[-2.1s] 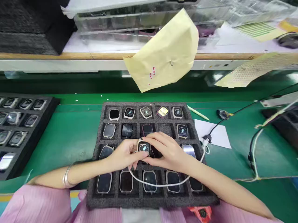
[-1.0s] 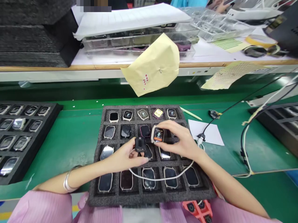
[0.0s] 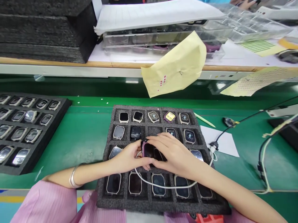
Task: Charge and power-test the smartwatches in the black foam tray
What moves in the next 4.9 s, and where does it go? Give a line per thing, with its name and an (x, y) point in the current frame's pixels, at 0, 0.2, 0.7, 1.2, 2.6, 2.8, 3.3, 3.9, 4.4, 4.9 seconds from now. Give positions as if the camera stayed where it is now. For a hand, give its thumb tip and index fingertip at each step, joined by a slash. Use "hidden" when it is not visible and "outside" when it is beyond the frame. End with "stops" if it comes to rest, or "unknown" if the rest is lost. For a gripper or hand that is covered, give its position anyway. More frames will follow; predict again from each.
black charging dock with white cable: (143, 146) (142, 148) hidden hidden (137, 150) (133, 151) (132, 149) (129, 152) (126, 145) (127, 146)
purple smartwatch: (149, 150) (149, 149) (146, 152) (146, 154) (156, 135) stops
black smartwatch: (136, 133) (136, 133) (136, 133) (136, 133) (136, 133) (136, 133) (140, 139) (133, 151) (141, 137) (137, 145)
left hand: (154, 161)/(153, 149) (154, 160)/(153, 150) (153, 156)/(148, 155) (153, 159)/(150, 155) (143, 165)/(142, 155) (138, 165)/(137, 155) (137, 167)/(137, 153) (138, 158)/(134, 156) (134, 154)/(135, 143) (134, 154)/(135, 147)
right hand: (150, 158)/(145, 145) (152, 154)/(148, 143) (148, 156)/(144, 145) (148, 159)/(145, 146) (157, 140)/(155, 129) (144, 140)/(142, 131) (137, 147)/(134, 134) (132, 159)/(128, 145) (142, 137)/(137, 135) (138, 155)/(133, 132)

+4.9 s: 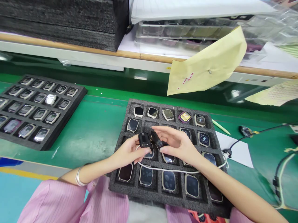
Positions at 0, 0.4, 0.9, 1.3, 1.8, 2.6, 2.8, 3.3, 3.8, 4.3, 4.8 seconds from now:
black charging dock with white cable: (144, 140) (144, 141) (146, 146) (149, 151) (138, 151) hidden hidden hidden hidden (136, 152) (141, 181)
black smartwatch: (156, 140) (156, 145) (236, 124) (224, 141) (218, 138) stops
silver smartwatch: (133, 125) (133, 125) (133, 125) (133, 125) (131, 125) (139, 146) (139, 148) (137, 152) (137, 154) (143, 137) (133, 124)
left hand: (153, 148)/(151, 143) (153, 149)/(150, 143) (154, 157)/(151, 149) (154, 161)/(153, 154) (145, 161)/(143, 154) (144, 163)/(142, 150) (144, 156)/(141, 152) (142, 157)/(141, 154) (143, 158)/(141, 155) (146, 173)/(143, 153) (141, 209)/(143, 191)
right hand: (159, 149)/(153, 127) (156, 153)/(154, 132) (231, 130)/(237, 118) (223, 143)/(224, 138) (129, 131)/(133, 123) (138, 154)/(134, 141) (137, 156)/(134, 143) (136, 158)/(134, 146) (135, 161)/(134, 146) (139, 142)/(139, 129) (125, 151)/(133, 143)

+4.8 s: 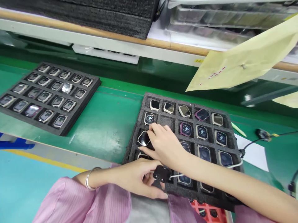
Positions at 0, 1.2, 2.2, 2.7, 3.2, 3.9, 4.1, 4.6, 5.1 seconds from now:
black charging dock with white cable: (162, 174) hidden hidden hidden hidden (158, 171) (160, 170) (163, 163) hidden
silver smartwatch: (144, 139) (157, 157) (157, 163) (157, 165) (156, 166) (146, 141) stops
silver smartwatch: (164, 144) (164, 144) (164, 144) (164, 144) (164, 144) (164, 143) (164, 143) (176, 149) (165, 161)
left hand: (166, 199)/(164, 184) (165, 168)/(161, 160) (163, 166)/(159, 163) (163, 170)/(160, 167) (162, 171)/(162, 163) (166, 189)/(163, 173) (166, 188)/(164, 173) (173, 181)/(169, 166) (174, 170)/(167, 166)
right hand: (142, 144)/(150, 137) (159, 164)/(154, 152) (155, 173)/(155, 156) (155, 177)/(154, 156) (155, 179)/(153, 157) (143, 150)/(144, 136) (159, 147)/(157, 139) (177, 157)/(172, 146) (165, 171)/(162, 155)

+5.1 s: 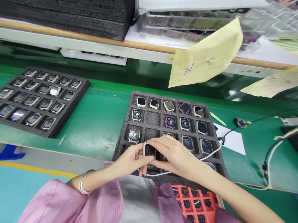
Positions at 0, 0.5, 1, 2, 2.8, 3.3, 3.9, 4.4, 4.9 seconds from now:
black charging dock with white cable: hidden hidden hidden (149, 153) (156, 155) hidden hidden hidden hidden
silver smartwatch: (150, 151) (149, 156) (148, 162) (153, 135) (153, 138) stops
silver smartwatch: (169, 137) (169, 137) (169, 137) hidden (166, 156) (158, 158) (159, 160) stops
left hand: (156, 156)/(152, 155) (153, 160)/(153, 158) (151, 168)/(152, 168) (157, 170)/(155, 154) (168, 174)/(164, 157) (166, 164)/(160, 159) (168, 165)/(161, 162) (168, 166)/(160, 163) (169, 168)/(163, 163)
right hand: (149, 158)/(146, 144) (148, 164)/(148, 150) (156, 168)/(147, 155) (153, 142)/(152, 128) (166, 161)/(165, 148) (157, 164)/(156, 151) (157, 169)/(157, 152) (159, 168)/(158, 153) (160, 169)/(158, 154)

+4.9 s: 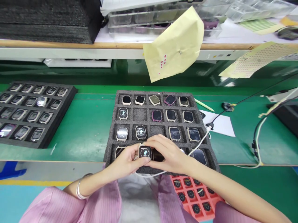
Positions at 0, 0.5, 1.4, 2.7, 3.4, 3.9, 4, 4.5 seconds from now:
silver smartwatch: (145, 152) (146, 154) (157, 134) stops
silver smartwatch: (175, 133) (175, 133) (177, 134) (158, 156) (158, 158) stops
left hand: (153, 157)/(150, 154) (151, 160)/(152, 153) (160, 164)/(157, 157) (166, 163)/(161, 161) (165, 164)/(163, 159) stops
right hand: (146, 160)/(143, 146) (146, 162)/(144, 148) (174, 138)/(171, 131) (158, 163)/(156, 151) (159, 166)/(155, 151) stops

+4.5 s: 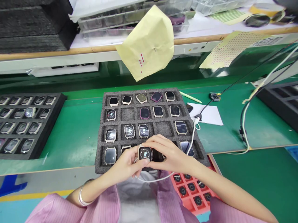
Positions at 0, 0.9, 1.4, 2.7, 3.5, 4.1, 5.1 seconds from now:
silver smartwatch: (145, 154) (155, 147) (165, 130) stops
silver smartwatch: (181, 127) (181, 127) (181, 127) (153, 156) (153, 157) (154, 158) (155, 160)
left hand: (151, 158)/(151, 154) (155, 171)/(154, 155) (154, 167)/(154, 160) (161, 162)/(157, 159) (161, 162)/(158, 160) (161, 164)/(158, 159) (162, 166)/(162, 160)
right hand: (145, 162)/(141, 148) (156, 152)/(153, 137) (182, 132)/(177, 124) (151, 163)/(150, 150) (152, 166)/(150, 150) (154, 168)/(151, 151) (155, 170)/(152, 155)

